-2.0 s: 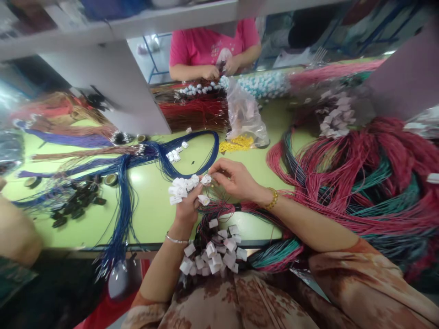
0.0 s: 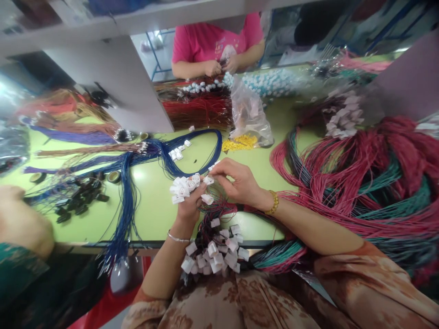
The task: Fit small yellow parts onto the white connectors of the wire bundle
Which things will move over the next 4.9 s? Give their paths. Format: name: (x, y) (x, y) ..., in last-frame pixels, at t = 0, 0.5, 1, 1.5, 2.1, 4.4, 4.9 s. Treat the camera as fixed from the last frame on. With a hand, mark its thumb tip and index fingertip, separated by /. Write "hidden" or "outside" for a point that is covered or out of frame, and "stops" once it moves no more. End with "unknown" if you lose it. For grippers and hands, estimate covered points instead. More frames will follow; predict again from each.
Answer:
small yellow part: hidden hidden hidden (237, 147) (224, 158) hidden hidden
right hand: (216, 175)/(212, 180) (213, 181)/(207, 183) (210, 175)/(208, 174) (239, 151)/(237, 152) (223, 157)/(225, 155) (239, 151)/(235, 151) (237, 149)/(235, 150)

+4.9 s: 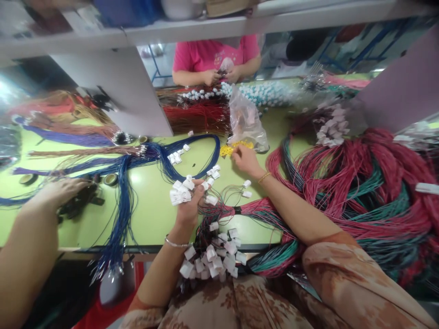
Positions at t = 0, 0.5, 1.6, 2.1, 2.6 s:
small yellow part: (232, 154) (207, 176) hidden hidden hidden
right hand: (234, 154)/(233, 155) (213, 180)/(209, 183) (204, 186)/(197, 185) (233, 157)/(230, 158) (222, 158)/(224, 157)

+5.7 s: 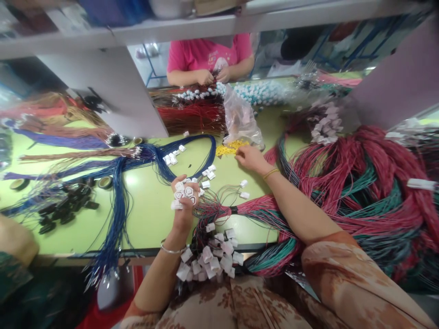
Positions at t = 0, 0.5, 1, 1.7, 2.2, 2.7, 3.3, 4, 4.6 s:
small yellow part: hidden (223, 155) (211, 167) (198, 185) hidden hidden hidden hidden hidden
small yellow part: hidden hidden hidden hidden hidden (236, 153) (220, 156) (202, 183) hidden
left hand: (185, 193)/(185, 181) (187, 185)/(190, 181) (190, 185)/(190, 184) (199, 187)/(199, 191) (197, 185)/(195, 188) (198, 186)/(197, 184) (198, 188)/(203, 178) (208, 194)/(204, 184) (202, 191)/(200, 188)
right hand: (237, 157)/(237, 157) (224, 157)/(225, 155) (211, 169)/(212, 167) (205, 186)/(199, 191) (201, 195)/(189, 191) (237, 154)/(235, 155) (225, 157)/(224, 155) (209, 184)/(203, 187) (206, 197)/(190, 194)

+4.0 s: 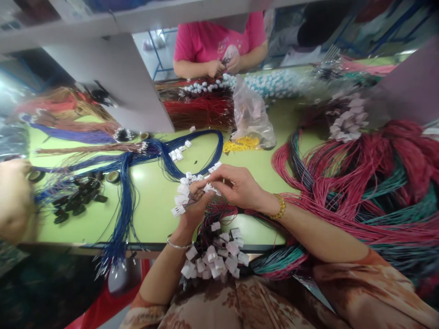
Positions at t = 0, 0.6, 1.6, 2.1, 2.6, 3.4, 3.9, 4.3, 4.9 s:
small yellow part: hidden hidden (235, 152) (211, 172) (207, 177) hidden hidden hidden hidden
small yellow part: hidden hidden hidden hidden hidden hidden hidden (241, 148) (218, 162)
right hand: (215, 182)/(209, 185) (212, 196)/(196, 192) (237, 154)/(237, 155) (214, 176)/(213, 174) (213, 179)/(209, 183) (212, 182)/(205, 179) (239, 152)/(234, 154) (244, 150)/(242, 152) (218, 166)/(217, 164)

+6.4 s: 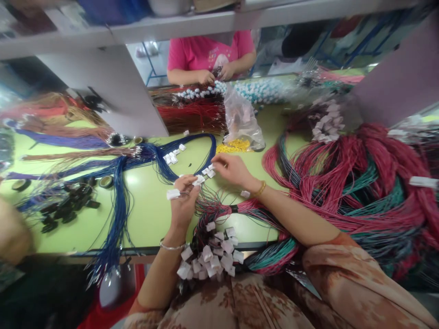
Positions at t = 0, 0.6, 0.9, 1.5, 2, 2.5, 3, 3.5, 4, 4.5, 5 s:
small yellow part: hidden hidden (221, 154) (218, 158) (210, 168) hidden hidden hidden hidden hidden hidden
left hand: (199, 185)/(194, 182) (178, 189)/(189, 190) (189, 185)/(191, 185) (199, 186)/(201, 183) (193, 182)/(199, 184) (201, 185)/(202, 199) (201, 186)/(203, 201) (202, 186)/(203, 204) (199, 185)/(203, 188) (190, 198)/(203, 198) (200, 248)/(217, 246)
right hand: (216, 166)/(211, 167) (222, 156)/(224, 156) (222, 156)/(224, 158) (218, 159)/(219, 157) (212, 172)/(210, 171) (217, 198)/(213, 203) (216, 202)/(206, 206) (209, 204)/(207, 208) (218, 191)/(218, 192) (211, 202)/(212, 208) (200, 203)/(200, 205)

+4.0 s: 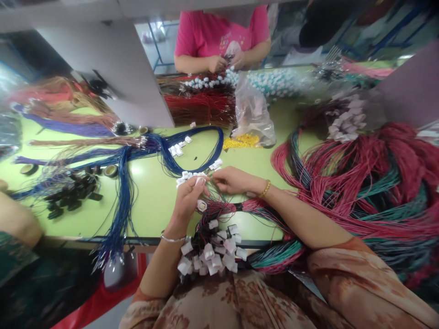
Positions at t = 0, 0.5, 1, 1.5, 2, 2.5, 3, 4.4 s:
wire bundle with white connectors: (196, 182) (196, 186) (193, 186) (191, 184) (188, 187) (187, 188) (180, 197) (180, 202)
left hand: (205, 179)/(209, 182) (197, 193)/(209, 192) (206, 245)/(222, 242) (203, 205)/(216, 205) (229, 259)/(241, 254) (232, 279)/(244, 271) (232, 275)/(243, 272) (206, 221)/(216, 217)
right hand: (223, 186)/(223, 187) (216, 197)/(216, 203) (204, 198)/(203, 199) (200, 198)/(201, 197) (200, 196)/(200, 196) (206, 192)/(202, 196) (194, 199)/(194, 202) (221, 160)/(215, 161)

